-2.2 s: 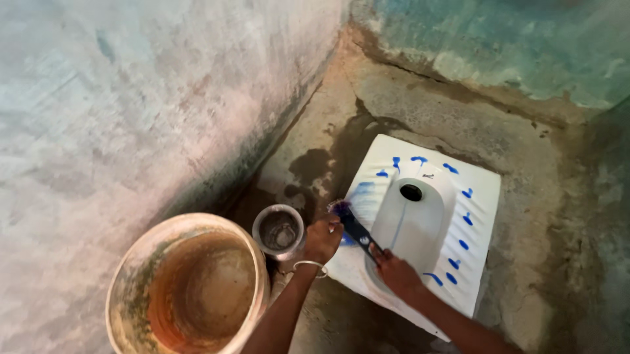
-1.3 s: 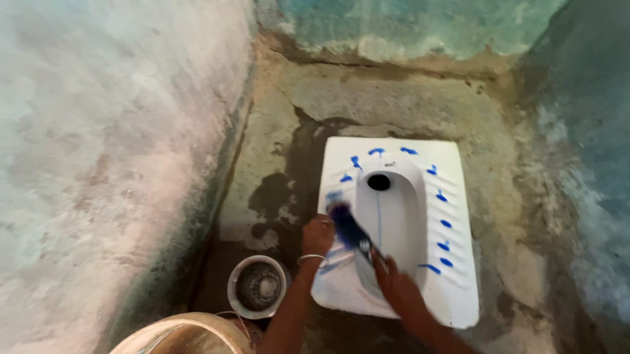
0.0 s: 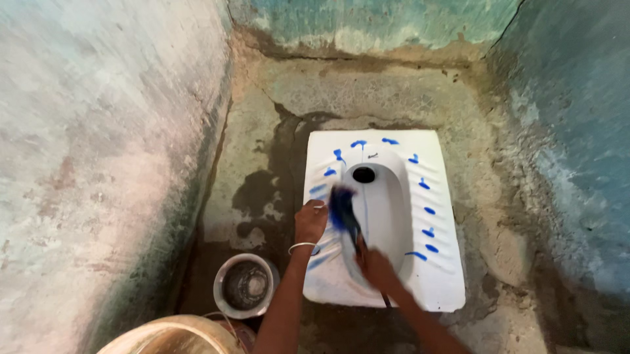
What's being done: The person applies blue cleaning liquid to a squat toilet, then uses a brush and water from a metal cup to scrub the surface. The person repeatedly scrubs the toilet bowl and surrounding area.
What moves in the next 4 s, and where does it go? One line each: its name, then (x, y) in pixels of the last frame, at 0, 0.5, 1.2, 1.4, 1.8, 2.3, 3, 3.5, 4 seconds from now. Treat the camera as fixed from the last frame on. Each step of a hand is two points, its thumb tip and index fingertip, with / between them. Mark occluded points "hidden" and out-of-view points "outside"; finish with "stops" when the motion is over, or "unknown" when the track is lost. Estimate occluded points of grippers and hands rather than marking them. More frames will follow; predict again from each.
black toilet brush with blue bristles: (349, 220) (330, 199) (330, 177) (329, 210) (331, 201) (333, 161) (346, 151) (334, 150) (324, 157)
left hand: (324, 209)/(322, 204) (312, 211)/(310, 207) (312, 200)/(312, 196) (307, 192)/(305, 188) (292, 181)/(290, 177) (297, 177)/(298, 171) (295, 172)/(297, 166) (293, 166)/(295, 160) (295, 165)/(298, 159)
right hand: (357, 257)/(362, 243) (352, 239)/(347, 216) (348, 217)/(347, 194) (345, 237)/(341, 212) (351, 222)/(345, 199) (347, 202)/(347, 185) (357, 194)/(356, 177) (360, 180)/(355, 167) (350, 169)/(351, 159)

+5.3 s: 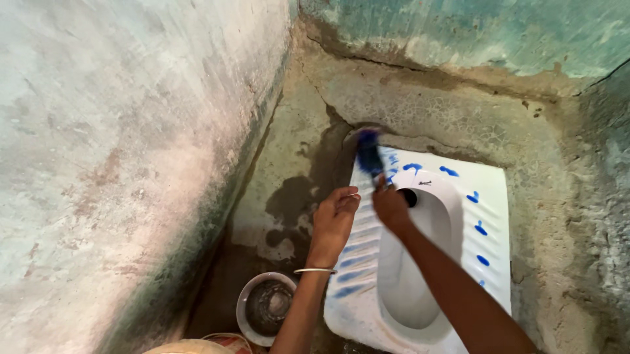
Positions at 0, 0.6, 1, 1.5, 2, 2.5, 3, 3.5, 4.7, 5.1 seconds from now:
black toilet brush with blue bristles: (372, 160) (367, 175) (394, 189) (421, 181) (412, 175) (437, 174) (436, 175) (400, 188) (378, 227) (372, 238)
right hand: (380, 207)/(381, 197) (383, 219)/(387, 200) (406, 237)/(409, 223) (412, 231)/(414, 216) (410, 217)/(416, 210) (430, 212)/(442, 202) (427, 216)/(433, 203) (414, 229)/(417, 211) (390, 271)/(396, 242) (376, 289)/(387, 258)

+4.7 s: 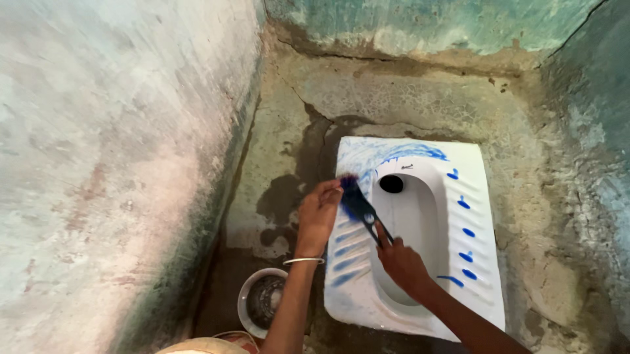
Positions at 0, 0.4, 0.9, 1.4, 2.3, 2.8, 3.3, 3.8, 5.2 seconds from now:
black toilet brush with blue bristles: (362, 207) (358, 219) (363, 215) (356, 218) (356, 180) (367, 195) (366, 219) (367, 222) (367, 275)
left hand: (337, 190)/(338, 183) (336, 190)/(337, 184) (335, 194)/(334, 187) (335, 193)/(334, 184) (339, 192)/(338, 183) (344, 203)/(340, 198) (366, 246)/(362, 242) (363, 251)/(357, 246) (354, 246)/(347, 240)
right hand: (379, 247)/(381, 219) (367, 266)/(374, 236) (374, 258)/(380, 230) (376, 264)/(373, 234) (371, 221)/(375, 194) (376, 236)/(384, 208) (379, 263)/(385, 234) (377, 263)/(384, 236) (396, 321)/(389, 291)

